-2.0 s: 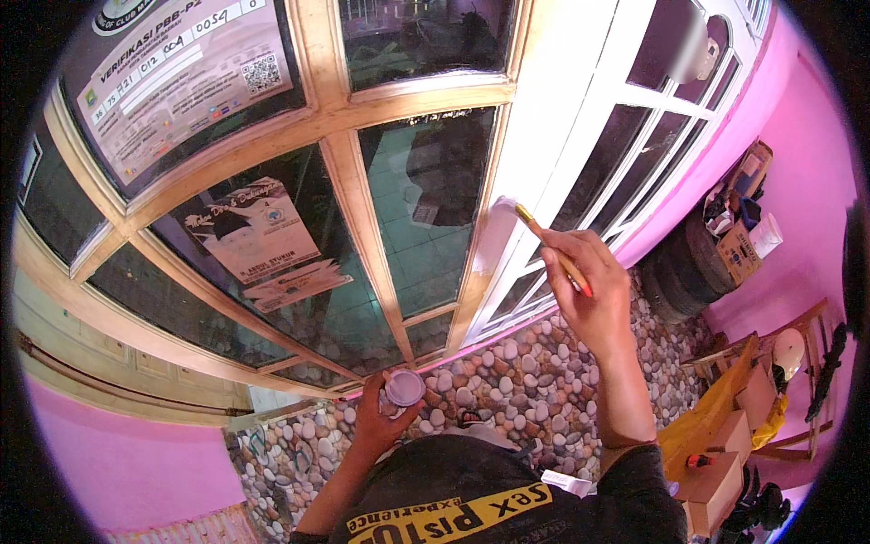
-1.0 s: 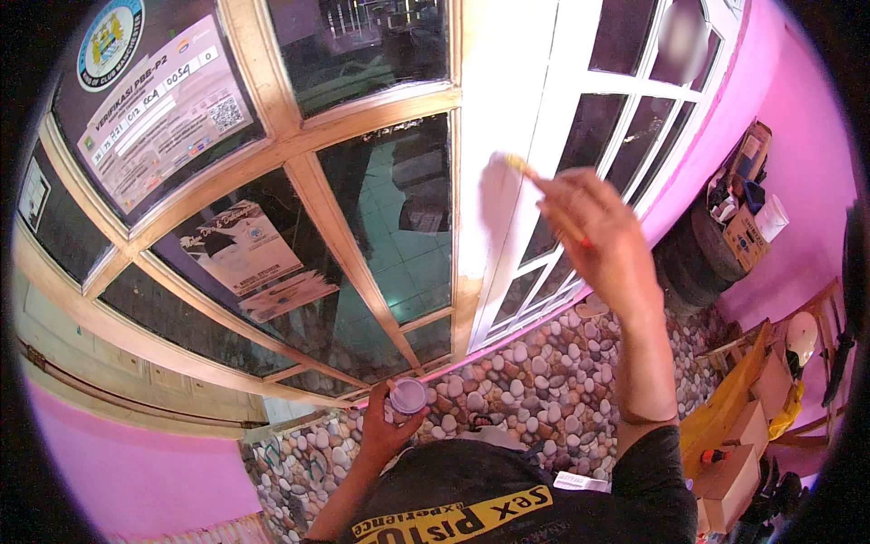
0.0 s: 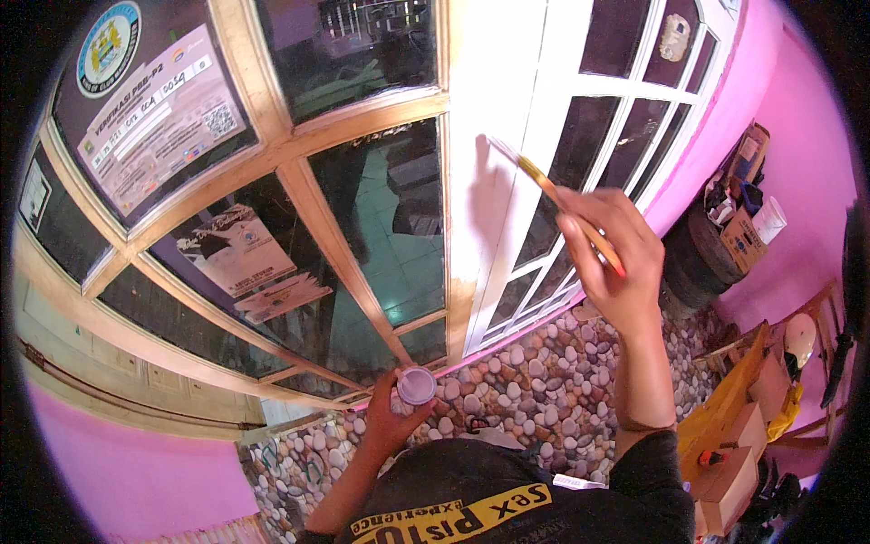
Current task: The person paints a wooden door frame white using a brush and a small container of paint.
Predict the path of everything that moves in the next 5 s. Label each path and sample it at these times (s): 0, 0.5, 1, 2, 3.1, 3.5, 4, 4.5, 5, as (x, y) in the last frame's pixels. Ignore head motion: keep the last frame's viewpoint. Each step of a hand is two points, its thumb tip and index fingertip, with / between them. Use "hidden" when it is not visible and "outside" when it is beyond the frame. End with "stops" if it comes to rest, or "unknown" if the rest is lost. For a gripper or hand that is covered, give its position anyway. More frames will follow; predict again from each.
paintbrush with red-tipped wooden handle: (557, 199) (506, 352) (471, 361) (530, 329) (537, 240) (575, 154) (570, 139) (555, 129) (538, 158)
small paint cup: (415, 388) (441, 365) (451, 367) (462, 332) (422, 366) (417, 381) (415, 386) (413, 389) (410, 392)
left hand: (433, 406)/(401, 370) (459, 384)/(433, 346) (461, 385)/(444, 347) (479, 353)/(451, 313) (442, 383)/(411, 353) (436, 400)/(400, 366) (436, 404)/(402, 370) (434, 405)/(402, 375) (432, 411)/(393, 376)
right hand: (562, 227)/(561, 202) (509, 351)/(513, 343) (468, 367)/(473, 355) (554, 315)/(547, 319) (542, 233)/(551, 238) (563, 149)/(575, 160) (563, 126)/(570, 147) (547, 116)/(560, 136) (520, 141)/(538, 161)

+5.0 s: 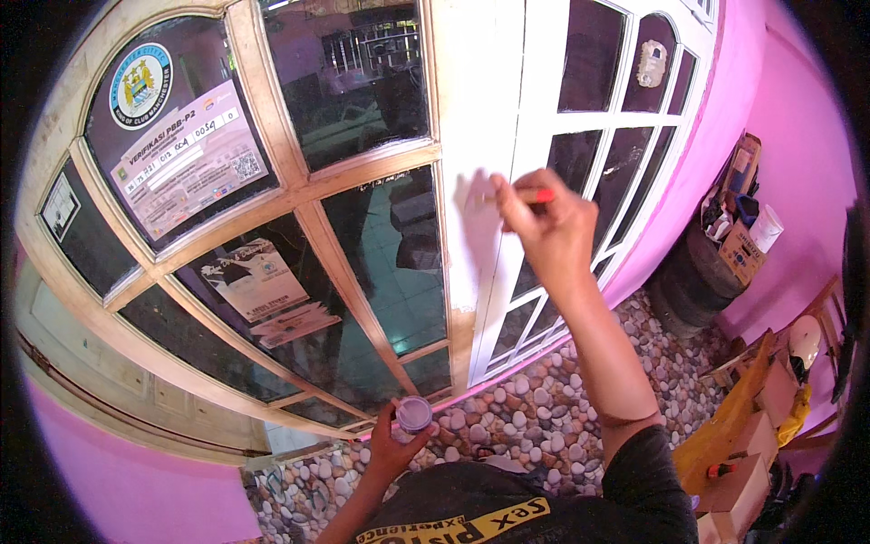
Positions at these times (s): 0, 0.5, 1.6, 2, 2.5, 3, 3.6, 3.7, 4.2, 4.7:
paintbrush with red-tipped wooden handle: (514, 196) (500, 253) (510, 197) (514, 255) (497, 299) (496, 275) (496, 288) (487, 297) (487, 292) (503, 274)
right hand: (497, 182)/(514, 199) (493, 242)/(507, 251) (492, 186)/(505, 201) (503, 240)/(516, 257) (499, 295)/(504, 292) (495, 286)/(498, 277) (495, 291)/(497, 284) (490, 297)/(492, 290) (486, 293)/(488, 287) (504, 280)/(505, 276)

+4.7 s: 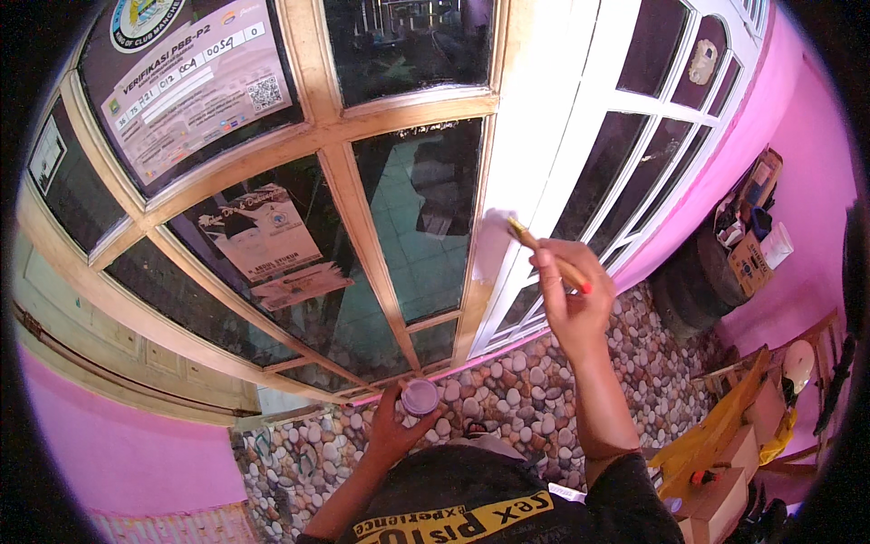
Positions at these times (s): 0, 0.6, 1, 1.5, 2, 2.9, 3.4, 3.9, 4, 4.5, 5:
paintbrush with red-tipped wooden handle: (542, 250) (513, 356) (547, 351) (546, 356) (521, 379) (529, 388) (507, 397) (501, 390) (503, 390) (521, 376) (533, 369)
small paint cup: (419, 397) (438, 369) (442, 388) (454, 407) (439, 423) (455, 409) (477, 396) (480, 392) (481, 393) (480, 385) (483, 380)
left hand: (440, 416)/(404, 381) (453, 393)/(419, 353) (457, 404)/(432, 371) (471, 420)/(441, 393) (459, 435)/(429, 409) (472, 420)/(442, 395) (491, 406)/(467, 379) (491, 403)/(469, 377) (492, 403)/(469, 377) (492, 399)/(467, 373) (498, 390)/(472, 366)
right hand: (543, 257)/(543, 253) (524, 354)/(526, 349) (562, 348)/(555, 350) (554, 351)/(552, 353) (530, 375)/(528, 375) (543, 389)/(540, 382) (506, 400)/(508, 390) (498, 394)/(497, 383) (498, 393)/(499, 382) (523, 376)/(523, 373) (550, 358)/(542, 363)

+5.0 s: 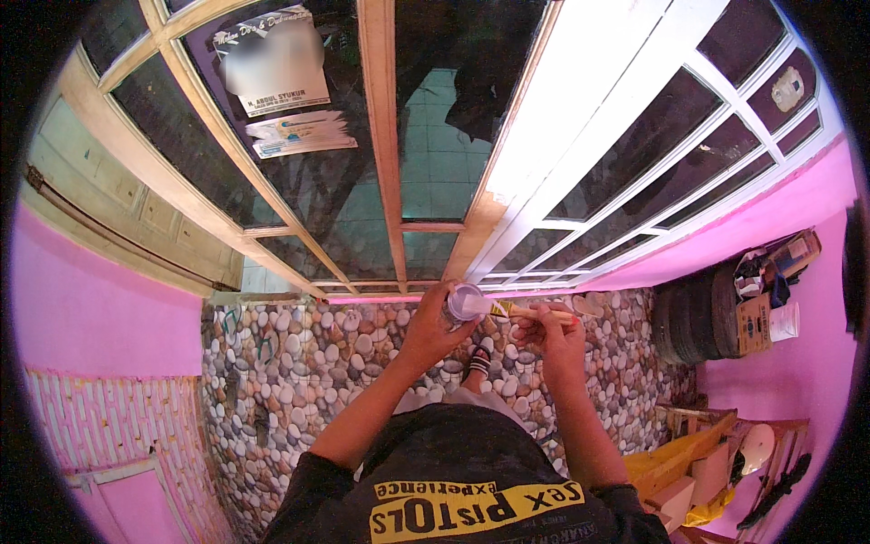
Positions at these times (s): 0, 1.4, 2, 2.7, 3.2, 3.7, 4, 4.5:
paintbrush with red-tipped wooden handle: (521, 311) (543, 226) (531, 216) (547, 221) (571, 191) (572, 187) (509, 241) (510, 246)
small paint cup: (465, 305) (429, 322) (418, 329) (419, 334) stops
left hand: (477, 322)/(459, 286) (445, 339)/(419, 308) (436, 346)/(413, 316) (435, 350)/(412, 320) stops
right hand: (543, 307)/(533, 309) (556, 237)/(548, 230) (535, 248)/(534, 224) (554, 245)/(552, 219) (576, 221)/(576, 196) (579, 218)/(576, 194) (516, 256)/(513, 239) (517, 259)/(514, 244)

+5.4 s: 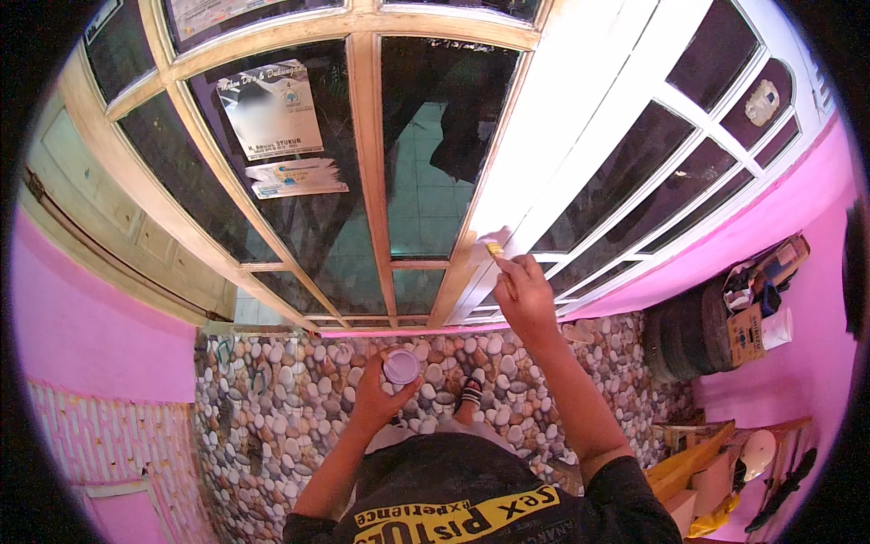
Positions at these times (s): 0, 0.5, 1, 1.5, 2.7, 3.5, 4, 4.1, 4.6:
paintbrush with red-tipped wooden handle: (500, 261) (507, 259) (499, 267) (503, 254) (503, 330) (465, 333) (449, 328) (454, 327) (484, 338)
small paint cup: (400, 367) (397, 367) (396, 369) (400, 367) (404, 349) (435, 337) (422, 328) (420, 325) (430, 316)
left hand: (419, 382)/(398, 353) (415, 382)/(391, 354) (413, 385)/(393, 355) (419, 383)/(398, 351) (418, 368)/(398, 331) (444, 354)/(435, 318) (429, 350)/(426, 309) (429, 348)/(425, 306) (438, 338)/(436, 300)
right hand: (503, 282)/(501, 266) (508, 277)/(506, 262) (499, 287)/(498, 270) (510, 274)/(509, 255) (519, 331)/(516, 329) (458, 332)/(465, 326) (443, 324)/(453, 323) (449, 324)/(458, 326) (507, 334)/(498, 337)

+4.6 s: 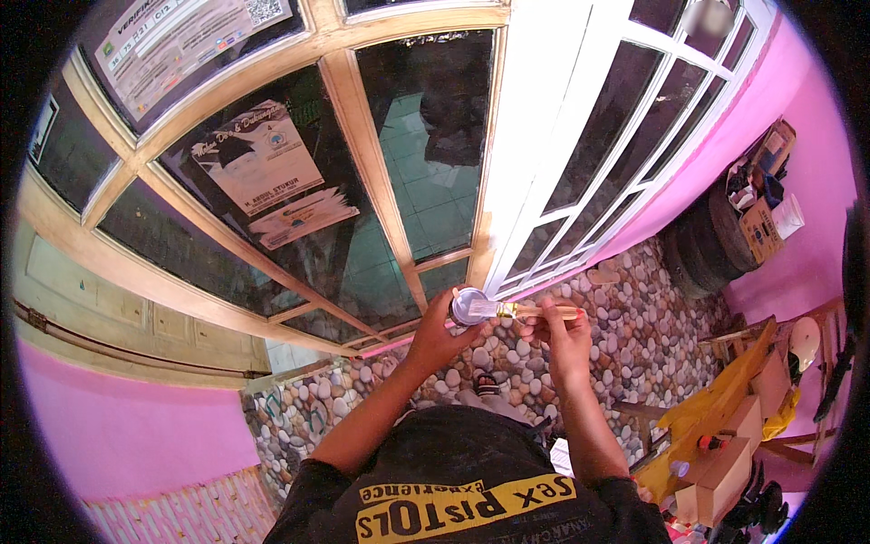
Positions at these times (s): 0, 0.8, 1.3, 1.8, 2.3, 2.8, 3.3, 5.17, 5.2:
paintbrush with red-tipped wooden handle: (527, 311) (517, 262) (514, 266) (517, 260) (518, 258) (514, 259) (511, 238) (482, 320) (483, 320)
small paint cup: (469, 307) (431, 335) (418, 348) (414, 353) (410, 354) (406, 355) (407, 355) (450, 322) (450, 322)
left hand: (483, 326)/(469, 291) (449, 350)/(425, 320) (439, 362)/(412, 336) (435, 367)/(406, 338) (431, 369)/(406, 340) (428, 370)/(398, 341) (426, 368)/(400, 340) (465, 340)/(446, 303) (466, 340)/(447, 303)
right hand: (549, 301)/(540, 307) (526, 262)/(523, 263) (522, 265)/(521, 267) (528, 261)/(526, 262) (526, 258)/(525, 261) (522, 263)/(525, 260) (513, 248)/(516, 237) (482, 321)/(488, 312) (483, 321)/(489, 312)

